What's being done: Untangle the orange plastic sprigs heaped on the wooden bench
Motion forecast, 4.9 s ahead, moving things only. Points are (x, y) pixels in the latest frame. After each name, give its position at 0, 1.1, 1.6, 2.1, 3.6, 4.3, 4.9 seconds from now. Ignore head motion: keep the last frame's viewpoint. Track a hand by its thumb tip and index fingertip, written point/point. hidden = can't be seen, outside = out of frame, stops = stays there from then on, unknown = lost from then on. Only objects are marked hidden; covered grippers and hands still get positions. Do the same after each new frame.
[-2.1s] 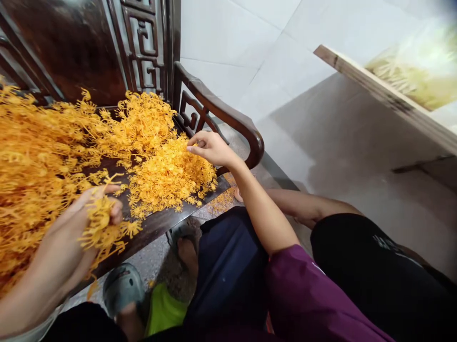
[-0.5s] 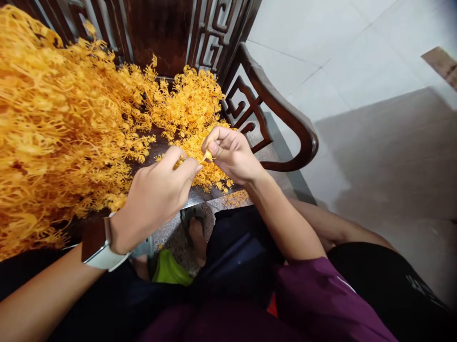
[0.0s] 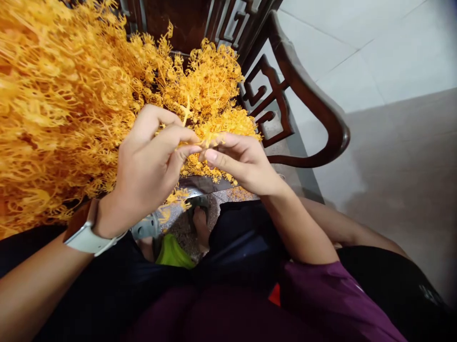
orange plastic sprig: (187, 157) (193, 207) (191, 175) (220, 159) (277, 187) (256, 190) (250, 162)
left hand: (193, 141)/(196, 140) (216, 172)/(205, 181) (186, 146)/(182, 136) (225, 148)/(221, 136) (280, 156)/(266, 157) (236, 137)/(231, 134) (254, 134)/(242, 135)
right hand: (206, 156)/(205, 159) (229, 165)/(230, 165) (255, 122)/(251, 121) (215, 158)/(216, 146) (294, 172)/(276, 184) (265, 167)/(257, 166) (278, 141)/(253, 159)

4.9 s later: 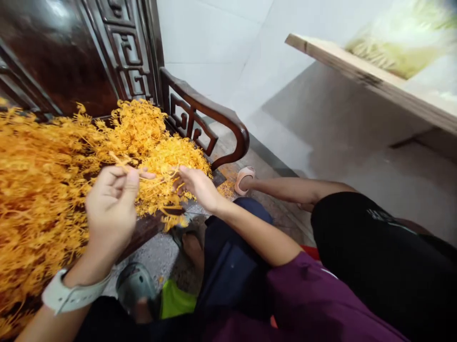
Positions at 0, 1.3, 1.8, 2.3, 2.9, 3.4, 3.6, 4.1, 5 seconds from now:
orange plastic sprig: (163, 188) (89, 236) (145, 231) (125, 239) (141, 215) (144, 213) (141, 211) (165, 223) (197, 149)
left hand: (147, 170)/(144, 172) (79, 193)/(87, 191) (151, 209)/(145, 214) (124, 207)/(126, 214) (156, 203)/(139, 192) (142, 195)/(144, 192) (138, 192)/(136, 198) (154, 204)/(141, 202) (167, 138)/(174, 138)
right hand: (176, 164)/(174, 181) (151, 210)/(156, 210) (139, 211)/(149, 205) (196, 135)/(201, 137) (143, 186)/(145, 183) (139, 191)/(154, 196) (133, 199)/(146, 201) (137, 206)/(154, 204) (196, 138)/(202, 143)

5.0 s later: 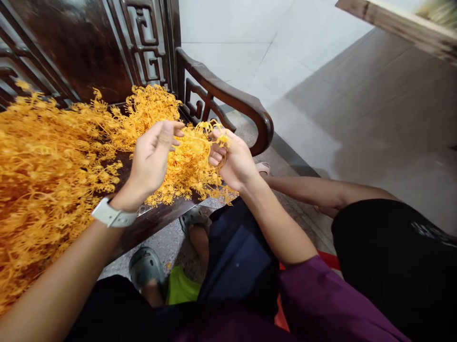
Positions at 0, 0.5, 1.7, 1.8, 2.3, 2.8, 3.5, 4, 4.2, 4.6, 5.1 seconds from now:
orange plastic sprig: (211, 143) (130, 224) (91, 269) (109, 253) (151, 208) (138, 200) (121, 225) (136, 211) (141, 210) (127, 242) (119, 236)
left hand: (179, 129)/(187, 130) (132, 159)/(134, 147) (114, 195)/(112, 216) (124, 185)/(122, 207) (143, 183)/(146, 161) (156, 182)/(149, 172) (144, 184)/(154, 176) (167, 199)/(151, 164) (163, 187)/(153, 187) (150, 210)/(144, 229) (131, 177)/(137, 174)
right hand: (211, 130)/(217, 136) (150, 172)/(162, 194) (133, 176)/(164, 172) (158, 145)/(176, 147) (187, 130)/(188, 138) (141, 168)/(155, 165) (140, 171)/(131, 167) (140, 185)/(141, 177) (142, 175)/(152, 172) (141, 200)/(159, 190) (182, 136)/(187, 137)

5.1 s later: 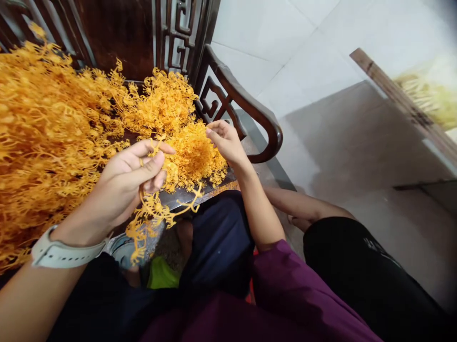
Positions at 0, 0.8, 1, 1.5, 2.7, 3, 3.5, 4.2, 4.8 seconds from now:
orange plastic sprig: (154, 207) (168, 205) (158, 221) (156, 214) (171, 159) (170, 171) (167, 203) (143, 236) (172, 172)
left hand: (175, 153)/(174, 152) (193, 166)/(176, 170) (190, 181)/(172, 182) (174, 162)/(158, 165) (174, 169)/(164, 152) (183, 170)/(176, 164) (185, 174)/(179, 187) (164, 185)/(154, 206) (171, 151)/(171, 158)
right hand: (205, 127)/(208, 129) (189, 153)/(190, 162) (193, 166)/(195, 168) (200, 137)/(203, 143) (186, 146)/(189, 153) (179, 156)/(175, 146) (181, 163)/(180, 162) (218, 141)/(207, 146) (205, 127)/(201, 135)

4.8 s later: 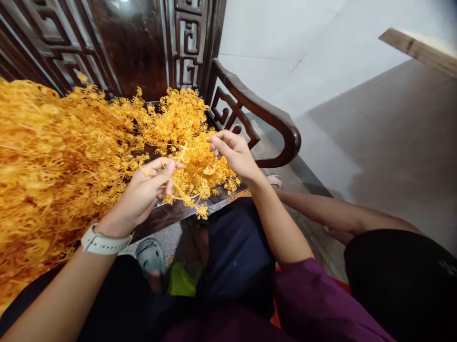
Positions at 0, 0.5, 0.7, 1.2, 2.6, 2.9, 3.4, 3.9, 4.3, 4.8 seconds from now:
orange plastic sprig: (182, 182) (171, 174) (178, 180) (183, 194) (168, 195) (169, 198) (145, 200) (166, 192) (151, 176) (156, 186)
left hand: (179, 163)/(181, 169) (152, 147)/(158, 145) (162, 161)/(163, 148) (140, 157)/(122, 139) (185, 177)/(185, 181) (182, 179)/(182, 200) (142, 153)/(139, 179) (142, 139)/(139, 162) (131, 142)/(153, 155) (174, 169)/(169, 170)
right hand: (211, 137)/(209, 145) (177, 178)/(173, 173) (181, 167)/(181, 173) (178, 177)/(180, 177) (185, 165)/(189, 172) (182, 175)/(187, 179) (220, 140)/(218, 150) (209, 149)/(206, 152) (163, 189)/(170, 177) (176, 170)/(183, 171)

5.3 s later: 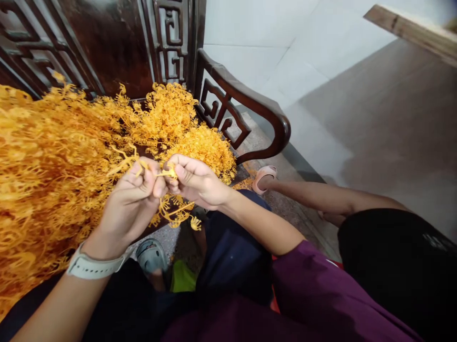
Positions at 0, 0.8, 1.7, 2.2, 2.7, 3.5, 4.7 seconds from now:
orange plastic sprig: (163, 188) (160, 194) (159, 179) (162, 187) (160, 180) (168, 195) (141, 200)
left hand: (164, 176)/(158, 175) (170, 184)/(164, 190) (165, 175)/(160, 183) (166, 173)/(157, 179) (154, 163)/(148, 170) (165, 167)/(157, 178) (110, 150)/(115, 158)
right hand: (172, 169)/(172, 176) (172, 179)/(172, 185) (159, 187)/(172, 189) (166, 182)/(173, 187) (167, 171)/(168, 176) (162, 185)/(170, 178) (157, 196)/(159, 173)

